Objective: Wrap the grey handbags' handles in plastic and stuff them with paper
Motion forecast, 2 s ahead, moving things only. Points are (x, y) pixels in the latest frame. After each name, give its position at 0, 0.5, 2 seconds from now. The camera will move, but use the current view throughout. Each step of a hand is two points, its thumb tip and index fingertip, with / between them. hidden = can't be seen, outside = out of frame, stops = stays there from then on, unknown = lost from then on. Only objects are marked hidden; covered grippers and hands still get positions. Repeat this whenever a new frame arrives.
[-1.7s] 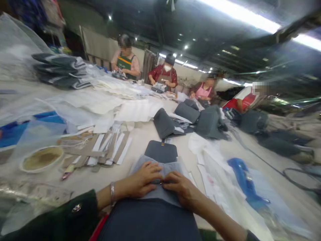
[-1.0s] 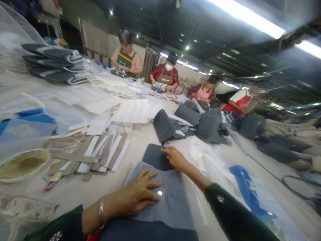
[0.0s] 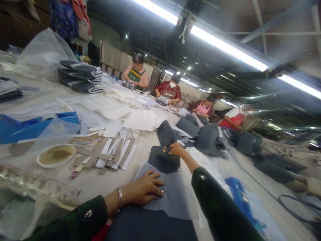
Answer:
grey handbag with flap: (160, 201) (155, 215) (151, 213)

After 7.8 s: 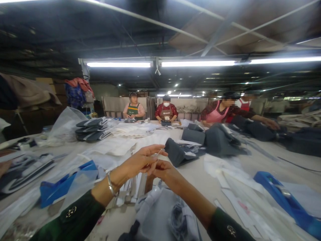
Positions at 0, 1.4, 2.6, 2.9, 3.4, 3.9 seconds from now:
grey handbag with flap: (165, 220) (170, 219) (184, 208) stops
small brown hang tag: (150, 179) (186, 167) (186, 179) (178, 180) stops
left hand: (161, 159)/(167, 148) (179, 181)/(177, 183) (178, 178)/(178, 175) (177, 180)/(175, 171) (174, 174)/(171, 167) (176, 178)/(177, 181)
right hand: (148, 171)/(146, 173) (184, 166)/(186, 168) (182, 173)/(181, 173) (181, 177)/(181, 177) (180, 179)/(179, 178) (178, 186)/(176, 178)

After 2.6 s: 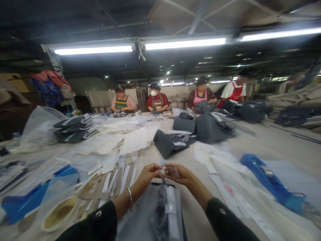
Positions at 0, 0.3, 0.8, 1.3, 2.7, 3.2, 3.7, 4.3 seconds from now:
grey handbag with flap: (154, 214) (154, 214) (154, 214) (154, 214) outside (126, 240) (135, 223) (141, 214)
small brown hang tag: (172, 172) (163, 174) (161, 174) (163, 175) (167, 182) hidden hidden hidden
left hand: (161, 173)/(162, 169) (159, 175)/(160, 165) (157, 170)/(156, 162) (158, 173)/(160, 177) outside unknown
right hand: (167, 166)/(166, 166) (166, 171)/(167, 170) (165, 173)/(163, 172) (162, 181)/(160, 173) (174, 206)/(177, 204) (167, 207)/(168, 203) (166, 206)/(166, 201) (168, 204)/(168, 197)

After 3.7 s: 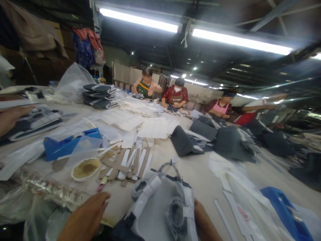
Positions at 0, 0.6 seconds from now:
grey handbag with flap: (161, 211) (175, 207)

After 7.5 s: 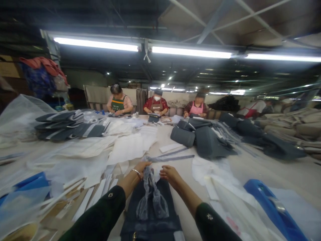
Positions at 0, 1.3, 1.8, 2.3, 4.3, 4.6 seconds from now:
grey handbag with plastic-wrapped straps: (152, 211) hidden outside outside outside outside
right hand: (161, 167)/(162, 167) outside unknown

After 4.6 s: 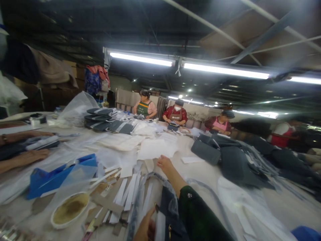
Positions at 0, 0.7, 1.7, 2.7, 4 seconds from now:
white paper sheet: (154, 149) (185, 208) outside outside outside
right hand: (158, 152)/(157, 153) outside outside outside outside

